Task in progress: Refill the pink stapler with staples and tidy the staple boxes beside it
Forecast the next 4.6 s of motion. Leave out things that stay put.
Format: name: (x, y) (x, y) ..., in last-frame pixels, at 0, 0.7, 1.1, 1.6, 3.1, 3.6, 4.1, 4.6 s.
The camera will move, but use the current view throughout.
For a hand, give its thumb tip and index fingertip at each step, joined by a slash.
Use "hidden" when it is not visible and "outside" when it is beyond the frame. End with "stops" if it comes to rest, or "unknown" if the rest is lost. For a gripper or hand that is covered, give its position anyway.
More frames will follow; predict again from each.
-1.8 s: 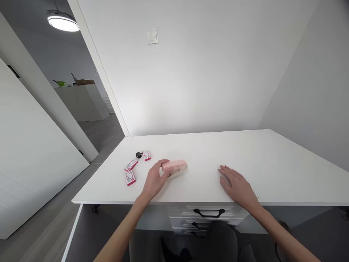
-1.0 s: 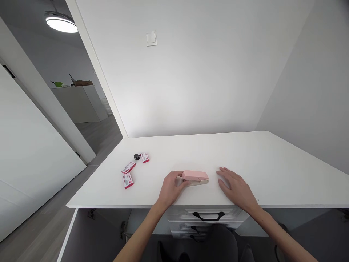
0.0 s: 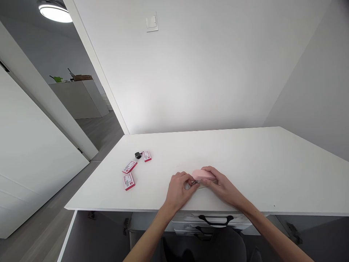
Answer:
pink stapler: (204, 176) (210, 175) (214, 177) (218, 178) (222, 179) stops
red and white staple box: (129, 181) (129, 181) (129, 181) (129, 181) (129, 181) (128, 182) (148, 188) (182, 203)
left hand: (199, 184)/(196, 186) (208, 182)/(207, 179) (209, 184)/(209, 179) (209, 186)/(208, 179) (187, 183)/(184, 172) (133, 187)/(121, 175) (144, 193)/(139, 181) (176, 208)/(170, 187)
right hand: (204, 178)/(200, 173) (211, 171)/(206, 167) (212, 173)/(210, 171) (214, 172)/(216, 175) (258, 171)/(246, 170) (251, 175)/(243, 174) (248, 205)/(244, 199) (204, 217)/(197, 199)

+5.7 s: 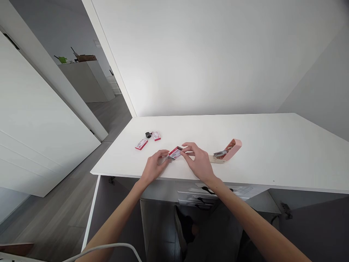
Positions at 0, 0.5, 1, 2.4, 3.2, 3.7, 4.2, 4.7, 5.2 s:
red and white staple box: (175, 153) (171, 153) (169, 154) (168, 155) (152, 147) stops
small strip of metal staples: hidden hidden hidden hidden (169, 159) (175, 154) (181, 150) (208, 150) (218, 150)
left hand: (171, 159)/(170, 153) (170, 157)/(170, 152) (165, 158)/(167, 152) (166, 158)/(165, 153) (148, 147)/(142, 144) (171, 159)/(171, 158) (184, 152)/(184, 149) (212, 151)/(211, 151) (220, 150)/(220, 149)
right hand: (183, 152)/(182, 148) (181, 154)/(177, 154) (180, 156)/(170, 159) (174, 150)/(173, 149) (260, 148)/(258, 143) (251, 154)/(247, 150) stops

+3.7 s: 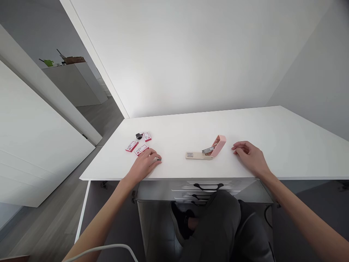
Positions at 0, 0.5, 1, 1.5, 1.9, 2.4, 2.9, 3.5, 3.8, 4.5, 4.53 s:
pink stapler: (212, 151) (212, 151) (212, 151) (212, 151) (212, 151) (212, 151) (212, 148) (196, 151) (193, 152) (196, 152) (197, 152)
small strip of metal staples: (165, 156) (171, 151) (196, 149) (206, 148) (207, 148) hidden hidden hidden hidden hidden hidden
left hand: (160, 161)/(161, 160) (172, 153)/(173, 150) (198, 150)/(198, 150) (206, 148)/(207, 148) (207, 148)/(208, 148) (209, 151)/(208, 148) (205, 151)/(205, 150) (191, 152)/(189, 155) (185, 158)/(187, 142) (179, 164)/(181, 145) (177, 163)/(178, 145)
right hand: (238, 150)/(234, 147) (237, 151)/(232, 148) (237, 151)/(232, 148) (237, 150)/(232, 148) (237, 150)/(232, 148) (236, 150)/(231, 148) (216, 148)/(212, 142) (200, 151)/(197, 150) (197, 153)/(196, 152) (199, 155)/(199, 152) (200, 155)/(200, 152)

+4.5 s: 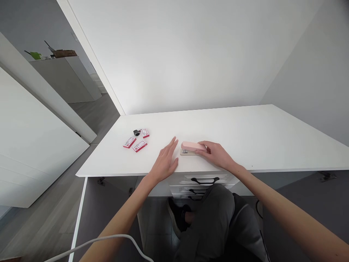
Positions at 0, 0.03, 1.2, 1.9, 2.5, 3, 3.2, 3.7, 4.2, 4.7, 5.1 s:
pink stapler: (194, 148) (194, 147) (205, 135) (203, 136) stops
red and white staple box: (140, 146) (140, 146) (158, 148) (164, 142) (193, 139) (196, 143) stops
red and white staple box: (145, 132) (145, 132) (145, 132) (145, 132) (145, 132) (145, 132) (149, 135) (162, 141) (163, 143) (191, 137) (203, 134)
left hand: (177, 158)/(179, 140) (175, 158)/(177, 140) (164, 155)/(162, 144) (168, 147)/(160, 135) (194, 146)/(193, 131) (180, 136)/(178, 126) (156, 134)/(150, 126) (165, 145)/(164, 137) (169, 145)/(157, 136) (189, 145)/(182, 129) (197, 145)/(193, 125)
right hand: (197, 150)/(197, 147) (197, 150)/(197, 147) (204, 138)/(212, 141) (204, 137)/(208, 139) (204, 135)/(206, 140) (207, 133)/(206, 140) stops

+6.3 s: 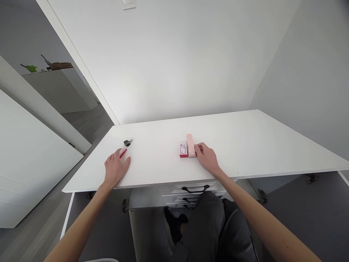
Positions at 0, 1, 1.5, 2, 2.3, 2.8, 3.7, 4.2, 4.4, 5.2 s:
red and white staple box: (122, 153) (174, 151) (184, 147) (185, 147) stops
black binder clip: (127, 143) (127, 143) (127, 143) (127, 143) (127, 143) (130, 142) (183, 139) stops
left hand: (129, 157)/(122, 150) (174, 158)/(171, 140) (182, 155)/(181, 135) (180, 150)/(178, 143) (172, 147)/(171, 143) (135, 145)/(129, 140) (178, 140)/(184, 140) (169, 143)/(170, 137) (153, 147)/(152, 141) (146, 148)/(148, 142)
right hand: (196, 146)/(195, 151) (196, 145)/(195, 151) (196, 145)/(196, 150) (197, 145)/(196, 150) (197, 145)/(196, 150) (197, 145)/(196, 150) (198, 144)/(196, 150) (197, 144)/(196, 149) (201, 142)/(199, 146) (162, 147)/(171, 140)

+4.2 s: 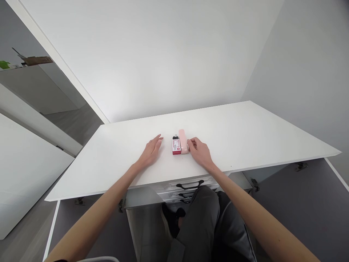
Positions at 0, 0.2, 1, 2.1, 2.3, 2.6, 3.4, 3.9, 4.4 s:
pink stapler: (183, 141) (183, 141) (184, 142) (221, 135) stops
red and white staple box: (177, 154) (177, 154) (180, 154) (213, 145) (216, 144) stops
red and white staple box: (177, 152) (177, 152) (175, 152) (213, 144) (216, 143) stops
red and white staple box: (176, 146) (176, 146) (178, 146) (214, 137) stops
black binder clip: (175, 138) (175, 138) (176, 138) (209, 131) stops
left hand: (160, 142)/(161, 135) (144, 147)/(143, 140) (136, 148)/(138, 142) (136, 147)/(138, 141) stops
right hand: (189, 141)/(189, 146) (193, 139)/(192, 142) (154, 146)/(162, 138) (189, 134)/(195, 128) (189, 133)/(196, 127) (189, 134)/(196, 128) (192, 135)/(197, 129) (192, 136)/(197, 130) (187, 138)/(190, 132)

